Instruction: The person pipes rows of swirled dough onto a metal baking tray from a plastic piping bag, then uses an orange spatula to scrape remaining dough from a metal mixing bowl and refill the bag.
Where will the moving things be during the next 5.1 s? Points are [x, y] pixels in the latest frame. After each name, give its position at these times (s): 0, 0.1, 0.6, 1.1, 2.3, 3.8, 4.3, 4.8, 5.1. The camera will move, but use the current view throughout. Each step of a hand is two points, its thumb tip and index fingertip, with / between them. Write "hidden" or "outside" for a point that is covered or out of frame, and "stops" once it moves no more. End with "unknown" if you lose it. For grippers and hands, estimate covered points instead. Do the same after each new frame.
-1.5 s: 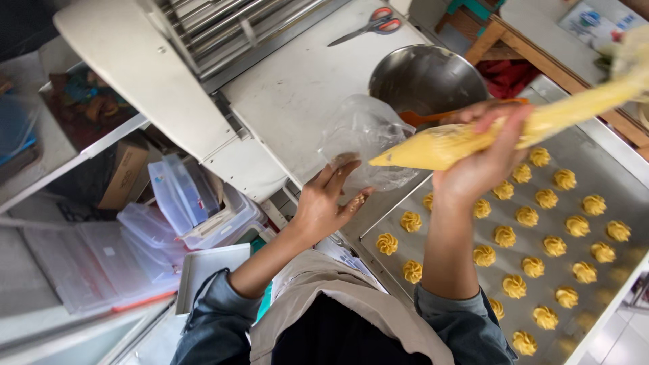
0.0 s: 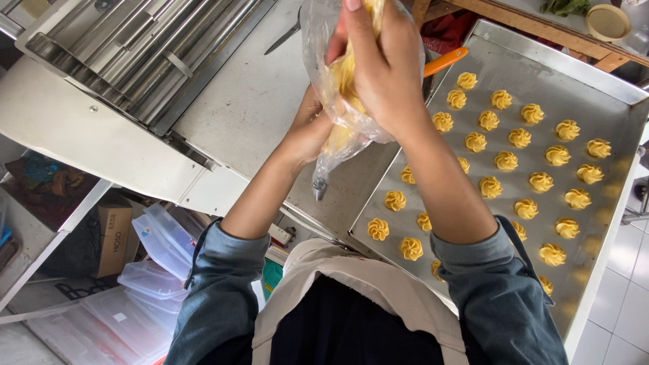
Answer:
dough-filled piping bag: [355, 66] [352, 70] [385, 73] [388, 72] [416, 80] outside outside outside outside
clear piping bag with metal nozzle: [337, 96] [342, 101] [395, 88] [391, 85] [407, 96] outside outside outside outside
left hand: [348, 100]/[349, 60] [344, 93]/[354, 58] [392, 98]/[377, 44] [367, 172]/[377, 160] [376, 196]/[390, 148] outside outside outside outside
right hand: outside/[348, 39] [384, 7]/[380, 9] [372, 127]/[373, 94] [380, 100]/[370, 79] [423, 98]/[412, 98] [614, 344]/[590, 292] outside outside outside

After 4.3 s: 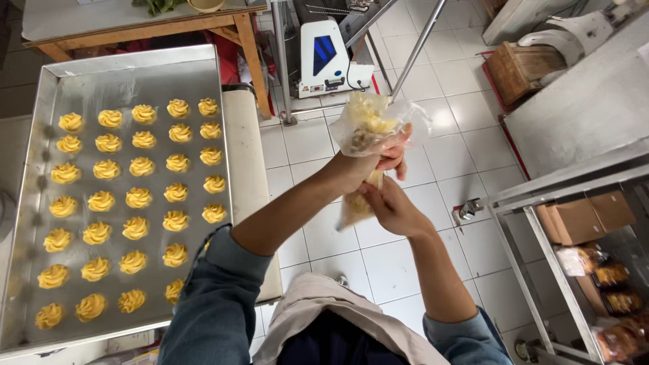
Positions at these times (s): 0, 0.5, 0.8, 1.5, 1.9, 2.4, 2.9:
dough-filled piping bag: [373, 147] [308, 55] outside [216, 24] [214, 45] stops
clear piping bag with metal nozzle: [369, 154] [312, 67] [256, 6] [221, 30] [221, 52] stops
left hand: [414, 129]/[389, 153] [310, 19]/[308, 49] outside [191, 1]/outside [217, 25]/[189, 8] [224, 30]/[197, 25] [227, 34]/[200, 26]
right hand: [367, 191]/[355, 188] [320, 108]/[317, 106] [282, 54]/[273, 55] [219, 37]/[204, 38] [221, 48]/[209, 58] [211, 59]/[210, 50] [214, 62]/[215, 53]

